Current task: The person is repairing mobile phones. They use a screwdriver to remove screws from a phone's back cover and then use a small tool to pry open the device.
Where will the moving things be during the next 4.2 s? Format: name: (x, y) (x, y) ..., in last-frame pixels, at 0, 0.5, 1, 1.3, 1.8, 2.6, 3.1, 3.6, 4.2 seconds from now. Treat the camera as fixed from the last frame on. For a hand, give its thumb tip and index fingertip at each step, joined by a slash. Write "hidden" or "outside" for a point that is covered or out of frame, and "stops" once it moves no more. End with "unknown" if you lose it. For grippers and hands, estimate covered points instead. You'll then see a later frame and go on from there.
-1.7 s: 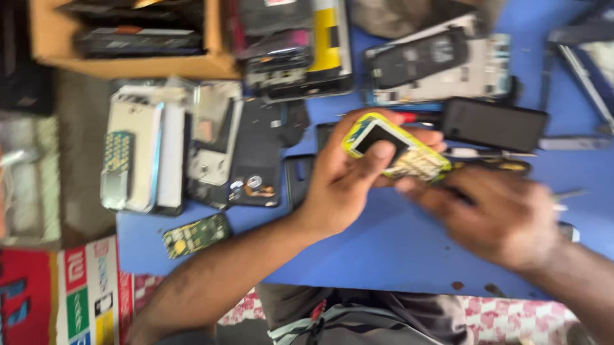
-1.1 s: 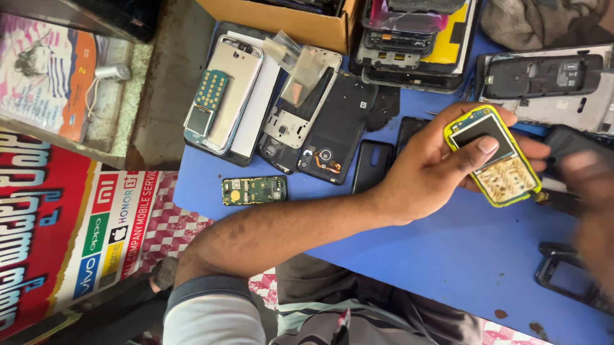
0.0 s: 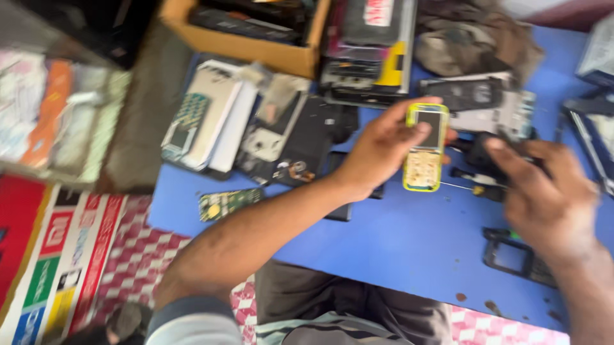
yellow keypad phone: (425, 147) (453, 135) (457, 144) (463, 144) (463, 148) (451, 141) (431, 143) (430, 146) (436, 148)
gray and white toothbrush: (532, 163) (509, 162) (490, 180) (527, 169) (536, 166) (501, 170) (531, 146) (503, 154) (498, 155)
left hand: (430, 125)/(443, 100) (447, 140)/(455, 80) (446, 154)/(466, 91) (454, 158)/(465, 92) (459, 164)/(465, 100) (443, 153)/(454, 95) (432, 135)/(450, 103) (448, 158)/(452, 112) (455, 167)/(456, 121)
right hand: (528, 176)/(500, 149) (484, 177)/(482, 151) (452, 200)/(467, 176) (481, 194)/(489, 166) (506, 186)/(496, 161) (477, 181)/(479, 170) (508, 157)/(509, 141) (484, 169)/(484, 153) (482, 173)/(481, 155)

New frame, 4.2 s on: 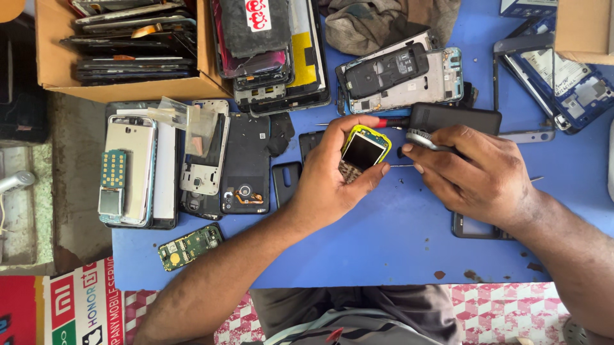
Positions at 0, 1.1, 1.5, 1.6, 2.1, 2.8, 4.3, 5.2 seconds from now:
yellow keypad phone: (362, 155) (350, 157) (352, 158) (352, 158) (352, 160) (353, 165) (367, 160) (363, 145)
gray and white toothbrush: (430, 143) (426, 152) (423, 155) (423, 155) (422, 156) (426, 149) (522, 109) (504, 87)
left hand: (388, 170)/(373, 122) (329, 123)/(382, 110) (331, 125)/(387, 117) (328, 126)/(387, 119) (326, 128)/(387, 120) (332, 137)/(389, 126) (357, 173)/(357, 146) (354, 162)/(352, 133)
right hand: (422, 163)/(410, 149) (423, 170)/(420, 160) (420, 174)/(418, 164) (420, 174)/(420, 166) (420, 175)/(420, 167) (422, 167)/(417, 156) (476, 131)/(469, 120) (467, 129)/(462, 117)

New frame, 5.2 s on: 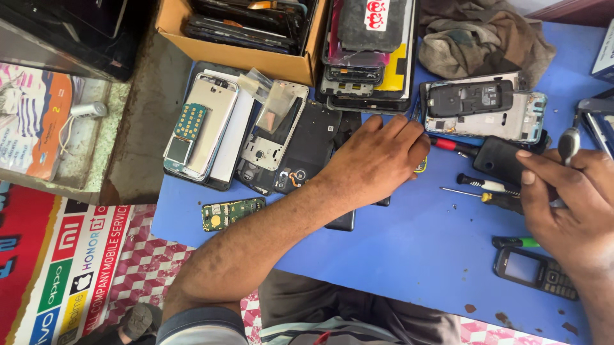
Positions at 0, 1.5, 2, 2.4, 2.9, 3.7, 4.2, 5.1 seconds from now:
yellow keypad phone: (420, 163) (398, 143) stops
gray and white toothbrush: (570, 144) (605, 149) stops
blue smartphone with exposed battery: (602, 129) (602, 129) (602, 129) (602, 129) (602, 129) (602, 129) (602, 129) outside
left hand: (408, 176)/(416, 148) (423, 168)/(430, 129) (427, 176)/(449, 123) (430, 173)/(453, 123) (437, 175)/(464, 130) (440, 178)/(467, 127) (438, 179)/(463, 125) (453, 159)/(452, 124)
right hand: (530, 172)/(530, 159) (516, 147)/(539, 107) (517, 152)/(540, 109) (524, 144)/(540, 113) (525, 146)/(536, 121) (525, 149)/(534, 122) (557, 138)/(558, 115) outside

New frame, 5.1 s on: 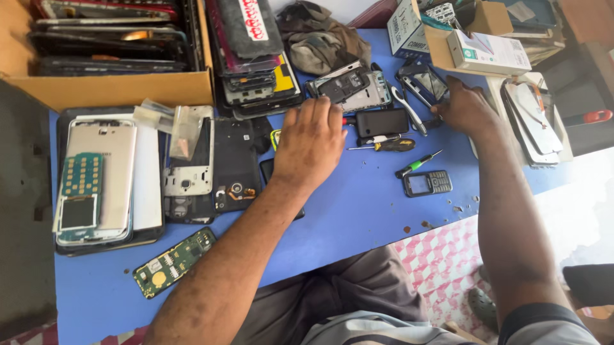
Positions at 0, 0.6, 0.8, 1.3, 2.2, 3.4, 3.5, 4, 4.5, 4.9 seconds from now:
blue smartphone with exposed battery: (427, 84) (445, 80) (443, 79) (464, 83) (347, 208) (374, 211) stops
left hand: (346, 134)/(336, 108) (349, 126)/(343, 108) (350, 128)/(344, 108) (354, 128)/(344, 109) (350, 124)/(330, 130) (343, 202)/(335, 193) (340, 205)/(331, 196) (318, 218)/(312, 205) (379, 210)/(365, 205) (378, 211)/(361, 207)
right hand: (435, 109)/(453, 74) (432, 105)/(474, 78) (436, 97)/(477, 75) (453, 95)/(474, 86) (366, 208)/(356, 182) (450, 154)/(455, 143) (449, 153)/(457, 144) (450, 150)/(454, 146) (485, 155)/(481, 154) (471, 159)/(467, 159)

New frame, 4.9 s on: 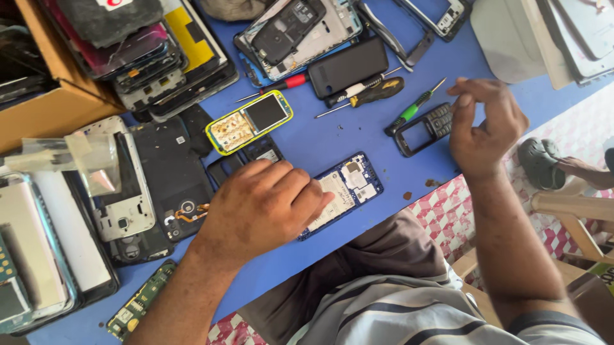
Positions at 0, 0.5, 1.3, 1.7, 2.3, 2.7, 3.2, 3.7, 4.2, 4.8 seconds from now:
blue smartphone with exposed battery: (336, 194) (336, 194) (336, 194) (336, 194) (336, 194) (336, 194) (336, 194) (336, 194) (354, 192) (332, 187)
red and black screwdriver: (286, 83) (286, 83) (286, 83) (286, 83) (286, 83) (286, 83) (261, 99) (273, 102) (307, 106) (354, 112)
left hand: (329, 201)/(305, 201) outside (327, 310)/(346, 308) (356, 237)/(317, 234) (304, 179)/(278, 173) (264, 153)/(256, 149) (277, 156)/(261, 124) (279, 142)/(266, 128) (355, 226)/(344, 184) (338, 234)/(311, 175)
right hand: (466, 88)/(461, 87) (417, 113)/(419, 106) (454, 108)/(452, 91) (370, 121)/(367, 97) (288, 116)/(281, 106) (284, 120)/(284, 110) (299, 106)/(288, 91) (307, 104)/(307, 91) (323, 99)/(317, 76) (345, 124)/(333, 110)

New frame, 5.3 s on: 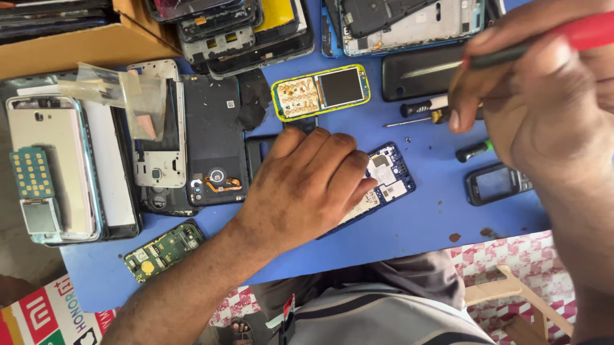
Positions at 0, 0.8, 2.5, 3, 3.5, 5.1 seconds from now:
blue smartphone with exposed battery: (369, 189) (367, 170) (400, 162) hidden hidden (382, 166)
red and black screwdriver: (547, 43) (439, 85) hidden hidden hidden (446, 97)
left hand: (369, 191)/(357, 167) (358, 221)/(351, 146) (375, 185)/(375, 133) unknown
right hand: (522, 67)/(490, 51) (405, 126)/(475, 18) (404, 113)/(390, 117) (386, 153)/(384, 145) (418, 138)/(416, 126) (416, 134)/(455, 53)

